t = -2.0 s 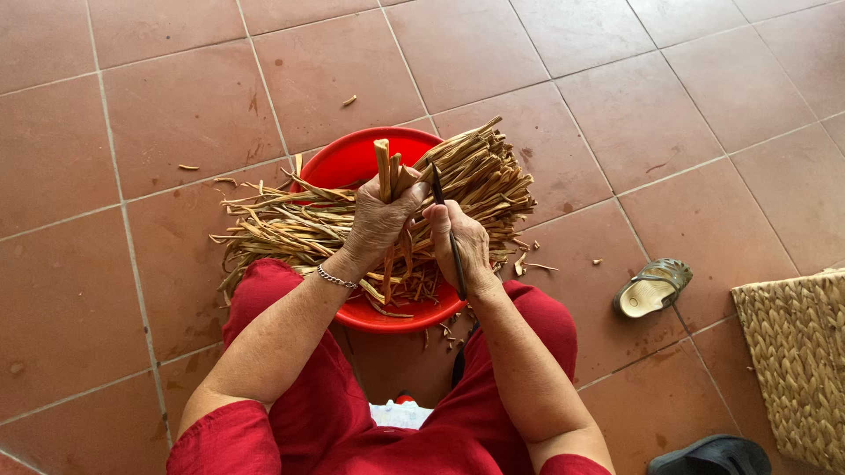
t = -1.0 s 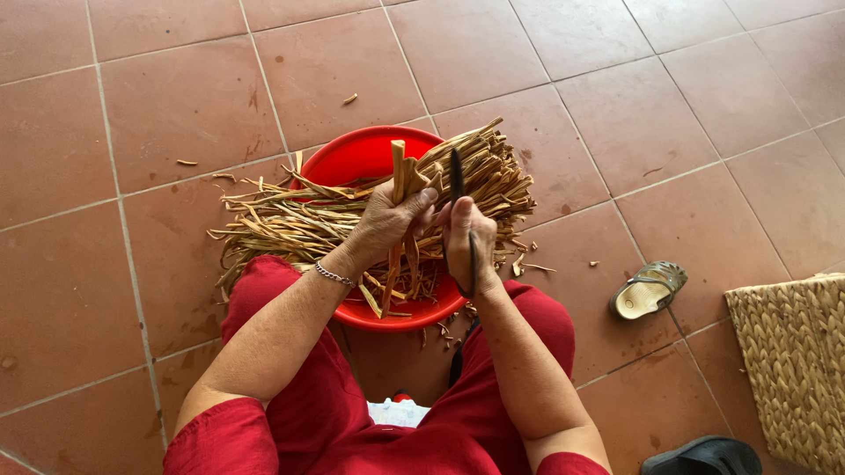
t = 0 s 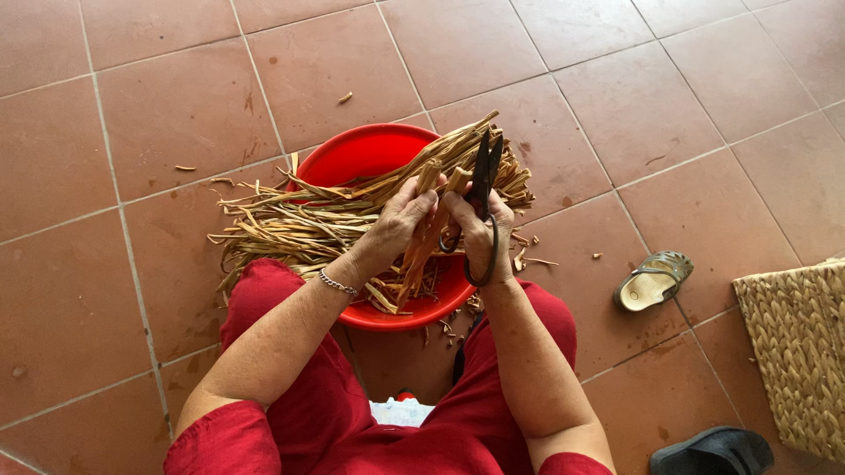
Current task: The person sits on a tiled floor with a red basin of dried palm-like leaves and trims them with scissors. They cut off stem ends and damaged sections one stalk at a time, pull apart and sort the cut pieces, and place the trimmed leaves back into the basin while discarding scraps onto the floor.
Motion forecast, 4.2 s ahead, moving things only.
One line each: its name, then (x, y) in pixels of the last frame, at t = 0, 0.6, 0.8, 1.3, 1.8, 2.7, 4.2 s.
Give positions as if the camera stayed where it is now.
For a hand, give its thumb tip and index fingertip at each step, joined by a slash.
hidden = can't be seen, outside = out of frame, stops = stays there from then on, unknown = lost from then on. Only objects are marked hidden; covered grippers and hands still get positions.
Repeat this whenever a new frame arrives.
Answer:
black metal scissors: (479, 198) (463, 201) (460, 203) (443, 209) (442, 210) (447, 209) (487, 200)
handful of dried stalks: (430, 214) (414, 211) (418, 209) (396, 209) (394, 209) (399, 211) (416, 203)
left hand: (430, 194)/(445, 184) (429, 192)/(437, 179) (428, 190)/(437, 176) (418, 176)/(424, 177) (418, 177)/(423, 180) (425, 185)/(434, 184) (423, 187)/(430, 184)
right hand: (453, 197)/(455, 195) (436, 201)/(441, 198) (436, 204)/(441, 191) (435, 203)/(427, 199) (436, 204)/(440, 220) (449, 208)/(435, 218) (461, 198)/(463, 194)

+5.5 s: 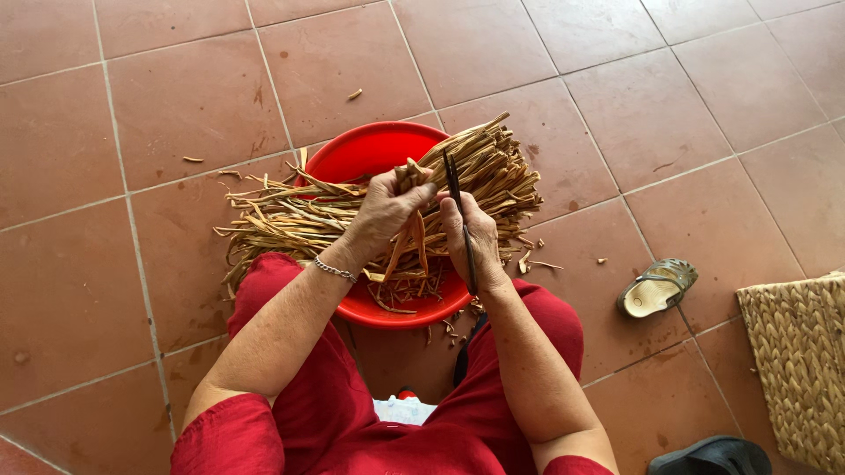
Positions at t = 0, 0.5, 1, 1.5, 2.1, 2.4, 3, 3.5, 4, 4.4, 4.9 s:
black metal scissors: (459, 208) (452, 211) (452, 210) (446, 212) (447, 216) (443, 220) (441, 220) (528, 192) (517, 227) (569, 219) (585, 223)
handful of dried stalks: (412, 205) (405, 201) (404, 200) (401, 203) (396, 209) (395, 212) (394, 216) (385, 229) (411, 200) (427, 183) (445, 170)
left hand: (431, 185)/(435, 175) (431, 180)/(432, 179) (429, 178)/(431, 176) (424, 186)/(426, 185) (421, 190)/(427, 190) (420, 194)/(425, 195) (419, 203)/(420, 207) (408, 204)/(414, 212) (205, 146)/(195, 148) (461, 172)/(455, 165) (477, 162)/(474, 151)
right hand: (446, 200)/(441, 194) (444, 204)/(441, 202) (449, 206)/(445, 222) (446, 210)/(439, 226) (450, 211)/(428, 219) (447, 220)/(434, 228) (445, 220)/(435, 240) (553, 175)/(512, 186) (493, 234)/(517, 220) (543, 202)/(558, 199) (590, 221)/(563, 212)

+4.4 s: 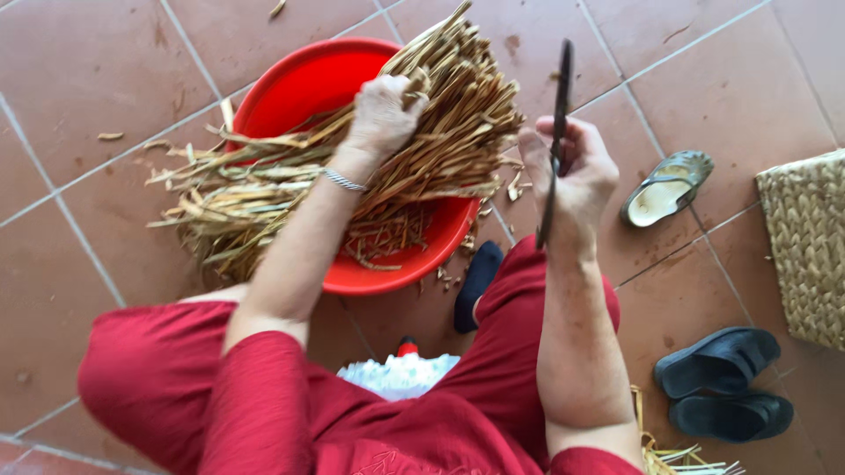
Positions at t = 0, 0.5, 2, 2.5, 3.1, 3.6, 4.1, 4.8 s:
black metal scissors: (557, 142) (578, 145) (436, 170) (567, 145) (573, 170) (475, 151) (447, 131) (422, 146)
handful of dried stalks: (389, 116) (411, 92) (362, 158) (358, 125) (403, 104) (376, 113) (377, 157) (353, 140)
left hand: (427, 94)/(419, 86) (446, 75)/(441, 60) (401, 134)/(404, 135) (396, 91)/(388, 82) (433, 85)/(423, 71) (407, 79)/(409, 75) (402, 131)/(412, 106) (384, 109)/(387, 98)
right hand: (524, 128)/(543, 119) (583, 143)/(550, 133) (429, 177)/(427, 170) (610, 110)/(548, 112) (584, 151)/(549, 149) (457, 147)/(456, 142) (428, 141)/(425, 139) (410, 148)/(407, 135)

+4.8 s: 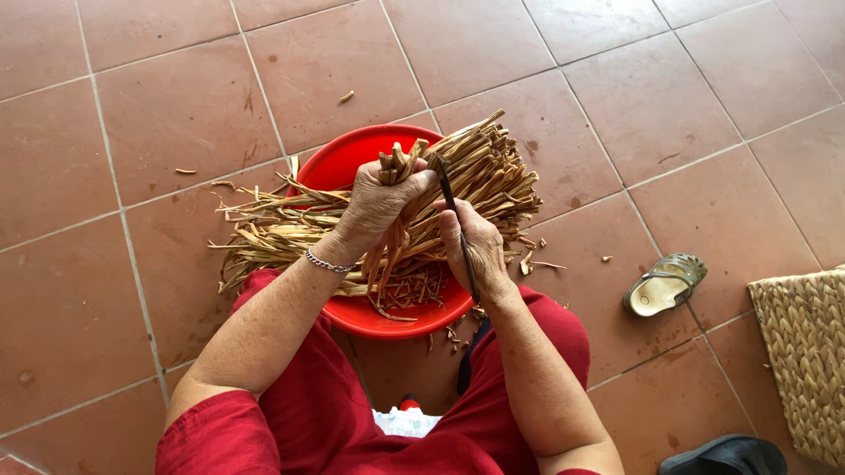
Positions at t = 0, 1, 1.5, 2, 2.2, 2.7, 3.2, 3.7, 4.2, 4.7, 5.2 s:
black metal scissors: (453, 211) (455, 212) (487, 203) (494, 203) (487, 203) (471, 205) (450, 217) (450, 219) (449, 216) (474, 203) (440, 220)
handful of dried stalks: (396, 198) (400, 207) (412, 218) (389, 202) (413, 213) (402, 201) (400, 204) (397, 204) (400, 210) (409, 214) (414, 218)
left hand: (427, 177)/(431, 169) (431, 185)/(434, 186) (443, 210)/(444, 213) (418, 172)/(422, 178) (447, 208)/(450, 201) (426, 181)/(435, 172) (429, 183)/(432, 184) (425, 182)/(431, 177) (431, 196)/(438, 189) (437, 202)/(443, 199) (436, 202)/(417, 142)
right hand: (444, 210)/(441, 201) (454, 215)/(443, 219) (466, 204)/(463, 199) (473, 204)/(470, 198) (467, 204)/(463, 202) (458, 203)/(448, 197) (440, 214)/(440, 200) (439, 217)/(445, 220) (447, 219)/(439, 217) (472, 196)/(452, 209) (406, 232)/(414, 210)

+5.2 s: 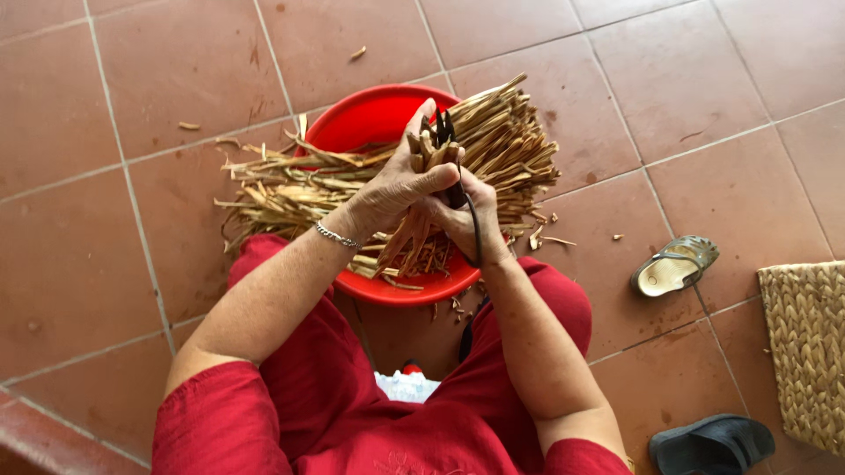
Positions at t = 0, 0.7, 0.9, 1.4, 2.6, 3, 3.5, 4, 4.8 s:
black metal scissors: (453, 189) (586, 181) (584, 206) (691, 232) (450, 182) (437, 179) (464, 169) (428, 199) (419, 198)
handful of dried stalks: (426, 185) (493, 182) (467, 215) (488, 205) (351, 166) (336, 174) (335, 172) (342, 177) (349, 182)
left hand: (452, 168)/(433, 105) (420, 232)/(463, 230) (372, 195)/(404, 189) (322, 152)/(343, 155) (389, 145)/(397, 137) (374, 159)/(384, 142) (372, 157)/(384, 143) (365, 171)/(378, 168) (377, 168)/(379, 166)
right hand: (418, 199)/(426, 177) (563, 157)/(559, 166) (558, 194)/(557, 194) (696, 210)/(681, 221) (440, 180)/(432, 153) (430, 180)/(425, 174) (479, 162)/(442, 155) (412, 205)/(403, 180) (401, 201)/(408, 183)

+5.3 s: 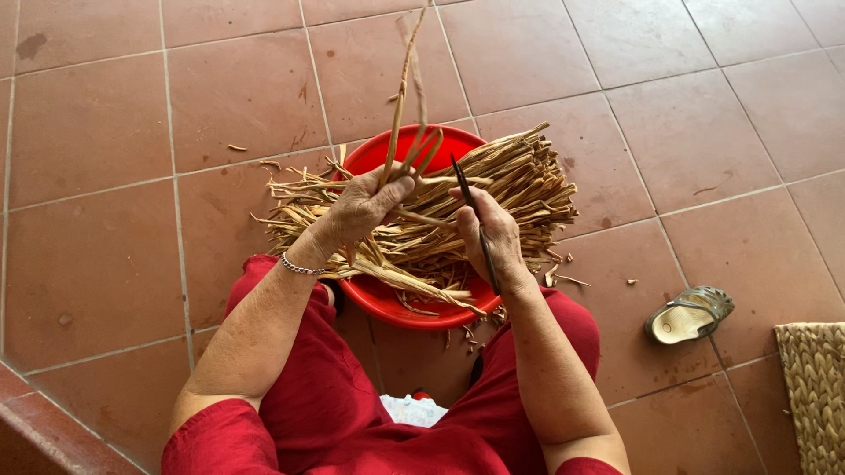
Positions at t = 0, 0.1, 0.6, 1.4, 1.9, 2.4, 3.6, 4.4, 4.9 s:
black metal scissors: (471, 207) (468, 211) (453, 221) (447, 220) (483, 198) (495, 193) (488, 207) (505, 195) (469, 207)
handful of dried stalks: (376, 205) (379, 204) (377, 202) (378, 209) (375, 215) (376, 231) (378, 231) (359, 189) (351, 174)
left hand: (406, 179)/(418, 186) (413, 187)/(418, 193) (417, 191)/(419, 194) (410, 184)/(422, 195) (407, 198)/(426, 198) (403, 221)/(423, 232) (415, 228)/(422, 229) (397, 173)/(406, 159) (371, 147)/(388, 135)
right hand: (461, 208)/(457, 191) (457, 208)/(453, 192) (453, 217)/(439, 214) (439, 219)/(440, 224) (504, 189)/(460, 188) (525, 186)/(469, 185) (487, 207)/(473, 202) (508, 189)/(485, 194) (474, 200)/(446, 204)

